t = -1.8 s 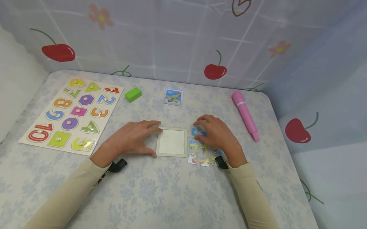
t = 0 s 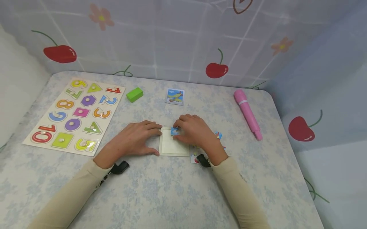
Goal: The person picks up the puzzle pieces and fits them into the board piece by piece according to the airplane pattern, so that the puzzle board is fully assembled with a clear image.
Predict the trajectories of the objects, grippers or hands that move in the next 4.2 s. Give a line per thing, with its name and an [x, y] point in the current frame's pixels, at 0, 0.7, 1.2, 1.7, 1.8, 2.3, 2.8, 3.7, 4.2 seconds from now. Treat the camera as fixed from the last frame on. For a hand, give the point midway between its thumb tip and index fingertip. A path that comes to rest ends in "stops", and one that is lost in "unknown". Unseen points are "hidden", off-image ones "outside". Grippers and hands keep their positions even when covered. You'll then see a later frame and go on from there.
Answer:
blue sky corner puzzle piece: [175, 132] [167, 133] stops
right hand: [176, 133] [168, 135] [167, 136] [172, 134] [175, 132] [193, 130] [201, 131] [210, 135] [206, 134]

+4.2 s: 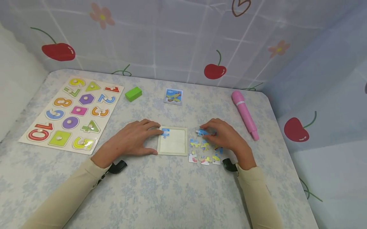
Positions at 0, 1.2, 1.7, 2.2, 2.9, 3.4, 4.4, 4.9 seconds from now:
blue sky edge puzzle piece: [202, 132] [180, 130] [175, 132] stops
right hand: [204, 134] [183, 132] [177, 133] [175, 133] [180, 132] [195, 130] [211, 133] [215, 137]

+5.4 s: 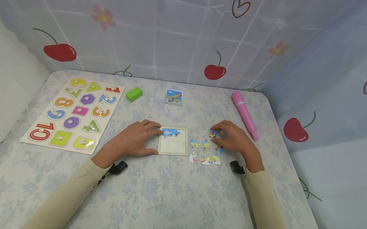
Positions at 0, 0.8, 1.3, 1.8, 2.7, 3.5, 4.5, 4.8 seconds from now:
red airplane tail puzzle piece: [214, 135] [197, 131] [188, 133] [183, 133] stops
airplane nose puzzle piece: [195, 144] [195, 144] [195, 144] [195, 144] [195, 144] [195, 144] [194, 141] [187, 139]
right hand: [214, 136] [197, 133] [188, 134] [184, 135] [183, 136] [194, 139] [195, 143] [190, 141]

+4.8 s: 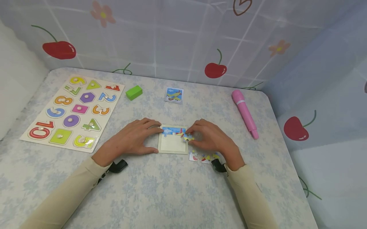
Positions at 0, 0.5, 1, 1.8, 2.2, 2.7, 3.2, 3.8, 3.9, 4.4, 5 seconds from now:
airplane nose puzzle piece: [188, 137] [179, 136] [172, 137] [166, 138] stops
right hand: [190, 139] [181, 137] [175, 138] [168, 140] [168, 140] [173, 138] [188, 138] [202, 143] [203, 144] [206, 147] [201, 144]

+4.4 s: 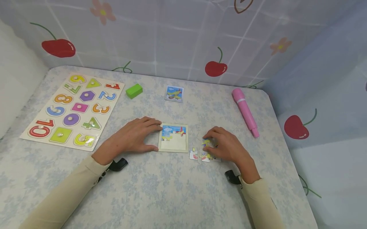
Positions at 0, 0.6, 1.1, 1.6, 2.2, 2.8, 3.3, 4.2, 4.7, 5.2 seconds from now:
yellow airplane body puzzle piece: [206, 142] [201, 139] [192, 136] [181, 136] [175, 137] stops
right hand: [206, 145] [201, 142] [191, 138] [180, 139] [175, 140] [175, 141] [189, 138] [214, 142] [220, 145] [221, 146]

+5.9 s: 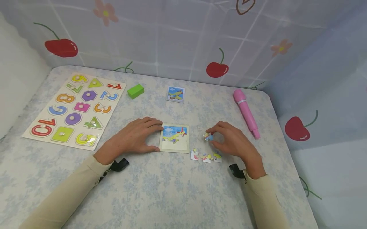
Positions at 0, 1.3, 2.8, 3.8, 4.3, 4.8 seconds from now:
blue airplane wing puzzle piece: [208, 137] [183, 138] stops
right hand: [211, 139] [186, 139] [190, 139] [196, 154] [195, 156] [194, 153]

